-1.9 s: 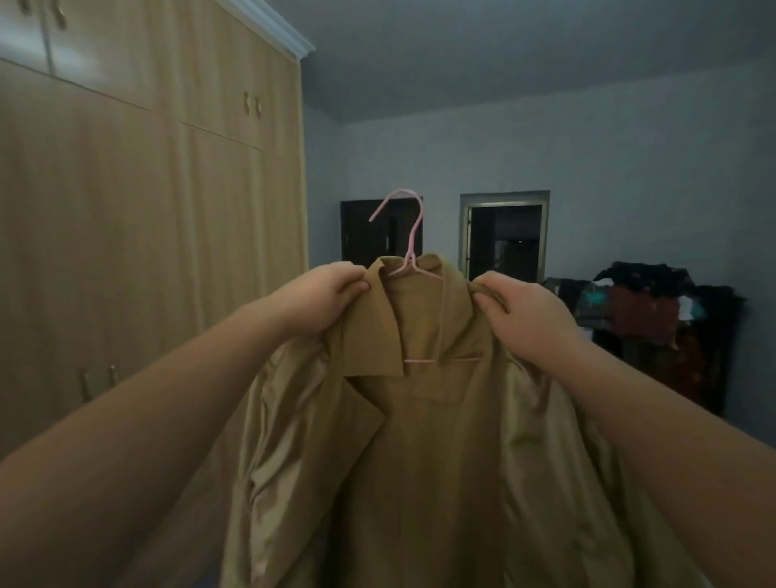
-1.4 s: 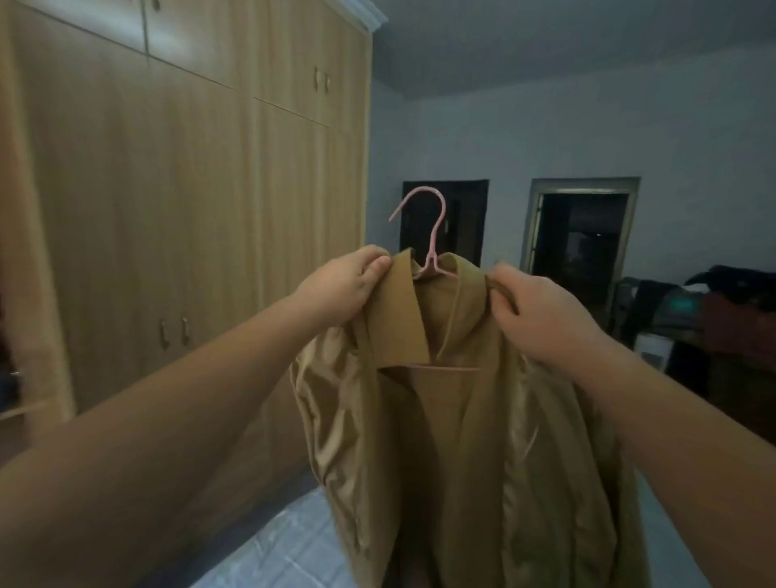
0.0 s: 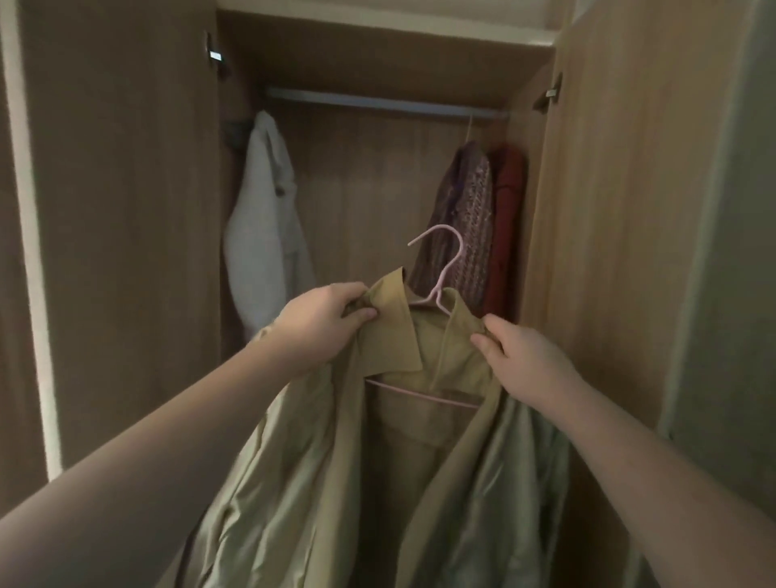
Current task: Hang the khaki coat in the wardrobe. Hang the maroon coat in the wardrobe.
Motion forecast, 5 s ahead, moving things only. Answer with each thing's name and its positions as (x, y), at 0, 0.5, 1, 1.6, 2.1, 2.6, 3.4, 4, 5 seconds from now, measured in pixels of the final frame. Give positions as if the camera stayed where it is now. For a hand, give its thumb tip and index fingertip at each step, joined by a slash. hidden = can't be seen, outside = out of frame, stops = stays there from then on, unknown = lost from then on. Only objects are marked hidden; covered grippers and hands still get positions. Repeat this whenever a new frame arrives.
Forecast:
khaki coat on pink hanger: (394, 449) (386, 317) (404, 257) (450, 202) (446, 202) (433, 219) hidden hidden hidden
left hand: (372, 308)/(365, 313) (352, 245)/(348, 224) (390, 218)/(386, 190) (434, 161)/(433, 138) (425, 165)/(425, 145) (456, 206)/(460, 181) outside unknown
right hand: (470, 336)/(486, 349) (418, 244)/(427, 250) (430, 198)/(436, 202) (465, 133)/(467, 135) (459, 148)/(460, 139) (468, 220)/(478, 200) outside unknown

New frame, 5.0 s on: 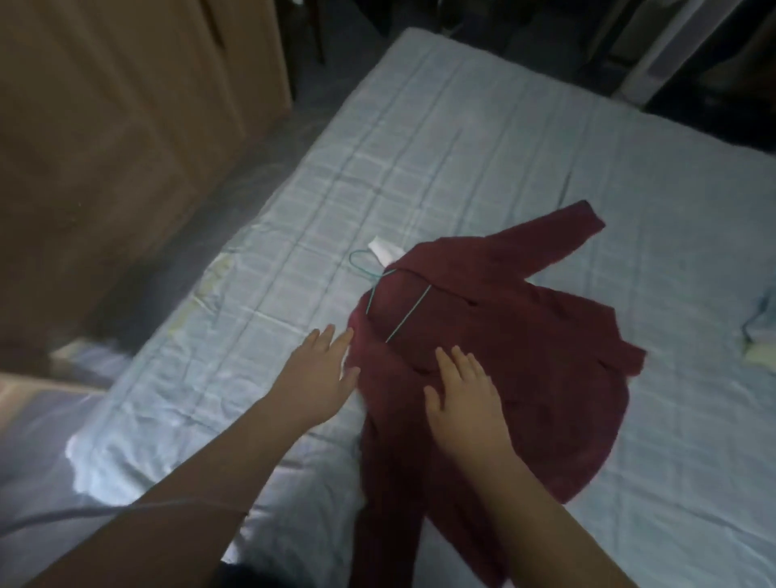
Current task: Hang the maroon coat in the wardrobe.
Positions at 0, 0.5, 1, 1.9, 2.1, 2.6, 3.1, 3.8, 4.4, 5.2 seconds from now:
maroon coat on teal hanger: (509, 364) (494, 364) (494, 349) (466, 357) (462, 359) (471, 371) (474, 413) outside hidden hidden
left hand: (355, 367)/(347, 327) (367, 365)/(364, 359) (393, 322)/(386, 311) (382, 307)/(365, 309) (389, 305)/(379, 299) (439, 285)/(435, 263) (594, 507)/(572, 426) unknown
right hand: (430, 387)/(442, 348) (408, 390)/(414, 368) (455, 337)/(453, 335) (416, 292)/(418, 263) (422, 294)/(418, 268) (519, 261)/(511, 236) outside unknown

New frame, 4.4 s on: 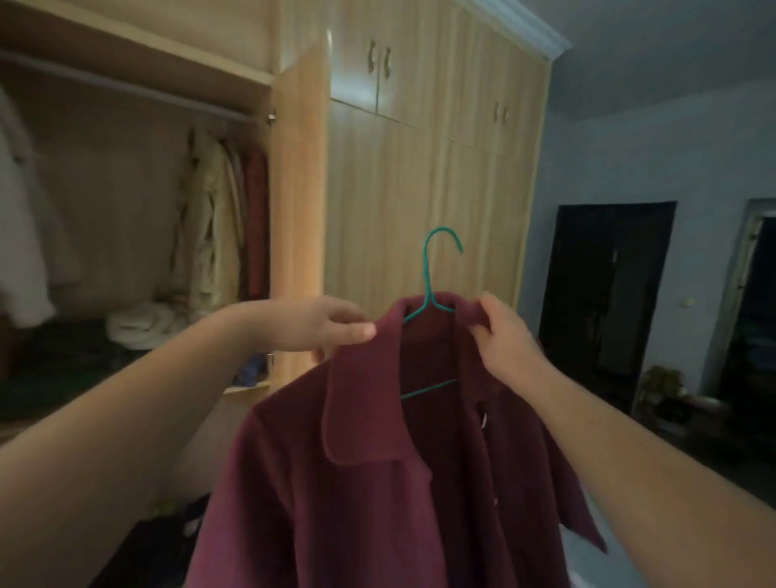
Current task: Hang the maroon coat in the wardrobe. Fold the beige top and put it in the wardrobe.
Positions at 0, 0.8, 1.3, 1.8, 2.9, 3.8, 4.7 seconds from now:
maroon coat on teal hanger: (394, 467) (162, 368) (151, 315) (144, 266) (194, 188) (191, 199) hidden
left hand: (382, 336)/(371, 346) (165, 282)/(175, 277) (137, 255)/(129, 248) (119, 217)/(109, 193) (174, 136)/(170, 117) (193, 162)/(193, 144) (315, 390)/(327, 372)
right hand: (471, 325)/(471, 319) (185, 287)/(189, 279) (173, 258)/(180, 267) (156, 211)/(169, 208) (194, 126)/(203, 118) (199, 164)/(202, 150) (340, 410)/(359, 390)

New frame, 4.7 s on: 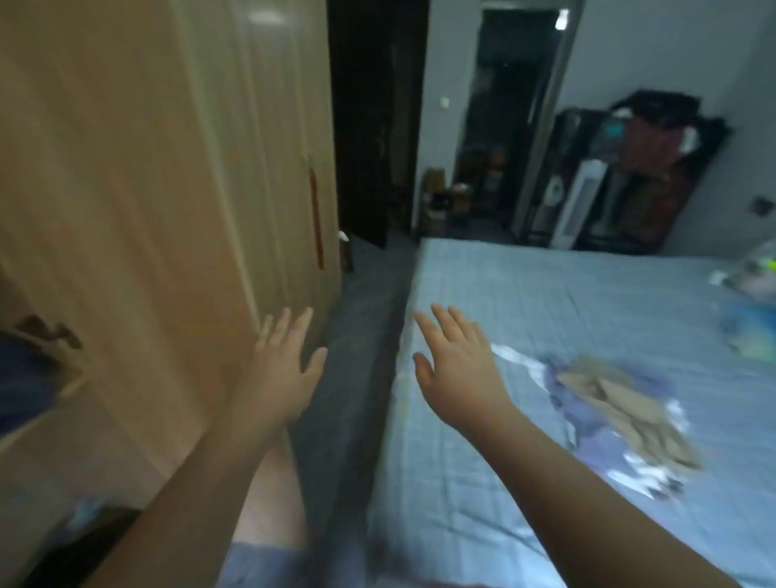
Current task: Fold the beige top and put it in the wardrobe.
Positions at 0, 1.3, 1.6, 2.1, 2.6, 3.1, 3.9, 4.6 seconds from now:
beige long-sleeved top: (630, 410) (630, 410) (621, 399) (630, 406) (661, 406) (664, 415) (706, 385) outside
left hand: (320, 347)/(306, 307) (641, 426)/(635, 413) (656, 454)/(654, 442) (674, 462)/(675, 464) (703, 449)/(698, 461) (671, 456)/(669, 457) (738, 276)/(758, 279) outside
right hand: (417, 353)/(420, 308) (700, 465)/(697, 449) (696, 474)/(680, 461) (720, 474)/(702, 465) (746, 494)/(734, 489) (729, 495)/(715, 487) (753, 345)/(763, 351) outside

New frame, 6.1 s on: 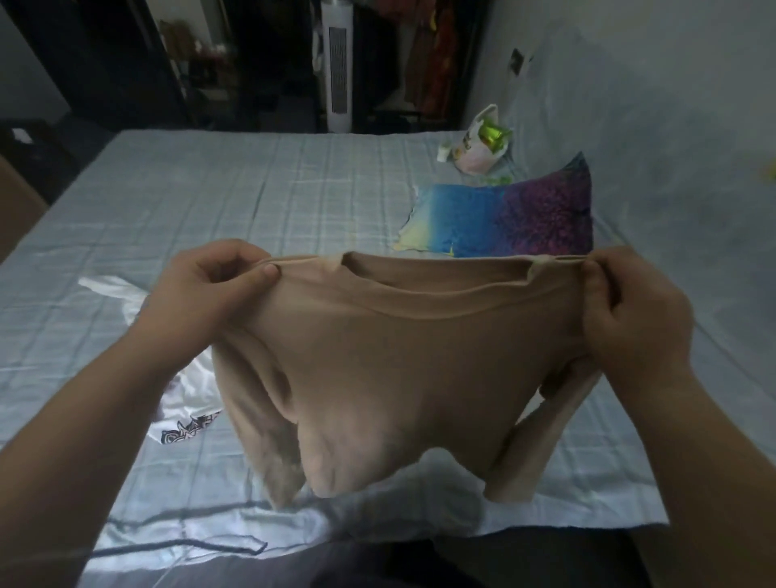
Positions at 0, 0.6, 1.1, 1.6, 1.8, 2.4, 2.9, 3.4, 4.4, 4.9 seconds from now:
beige long-sleeved top: (406, 370) (403, 373) (390, 369) (394, 375) (394, 375) (394, 375) (394, 375) (394, 375) (383, 361) (366, 355)
left hand: (274, 271)/(274, 273) (328, 269)/(325, 274) (337, 292)/(332, 294) (365, 311)/(356, 296) (367, 310)/(357, 295) (372, 353)/(363, 337) (365, 442)/(361, 418) (343, 409)/(334, 391) (234, 396)/(224, 405) (178, 435)/(186, 435)
right hand: (594, 266)/(585, 263) (451, 265)/(451, 274) (419, 283)/(424, 286) (407, 301)/(408, 289) (397, 307)/(401, 293) (398, 340)/(401, 322) (434, 438)/(433, 413) (394, 405)/(391, 385) (264, 381)/(262, 364) (251, 380)/(257, 364)

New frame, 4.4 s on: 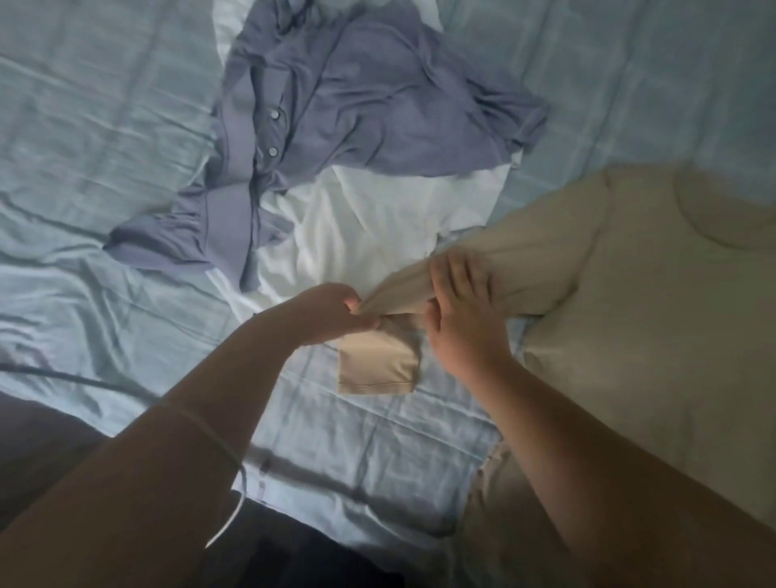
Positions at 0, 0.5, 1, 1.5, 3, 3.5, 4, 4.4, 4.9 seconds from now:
beige long-sleeved top: (667, 370) (664, 363) (639, 366) (617, 345) (593, 372) (594, 377) (600, 382) (618, 381) (644, 385)
left hand: (382, 320)/(358, 320) (276, 383)/(290, 371) (257, 348)/(264, 357) (267, 357)/(267, 352) (772, 343)/outside outside outside outside outside
right hand: (435, 304)/(439, 264) (418, 299)/(431, 261) (365, 328)/(366, 281) (351, 346)/(347, 295) outside outside outside outside outside

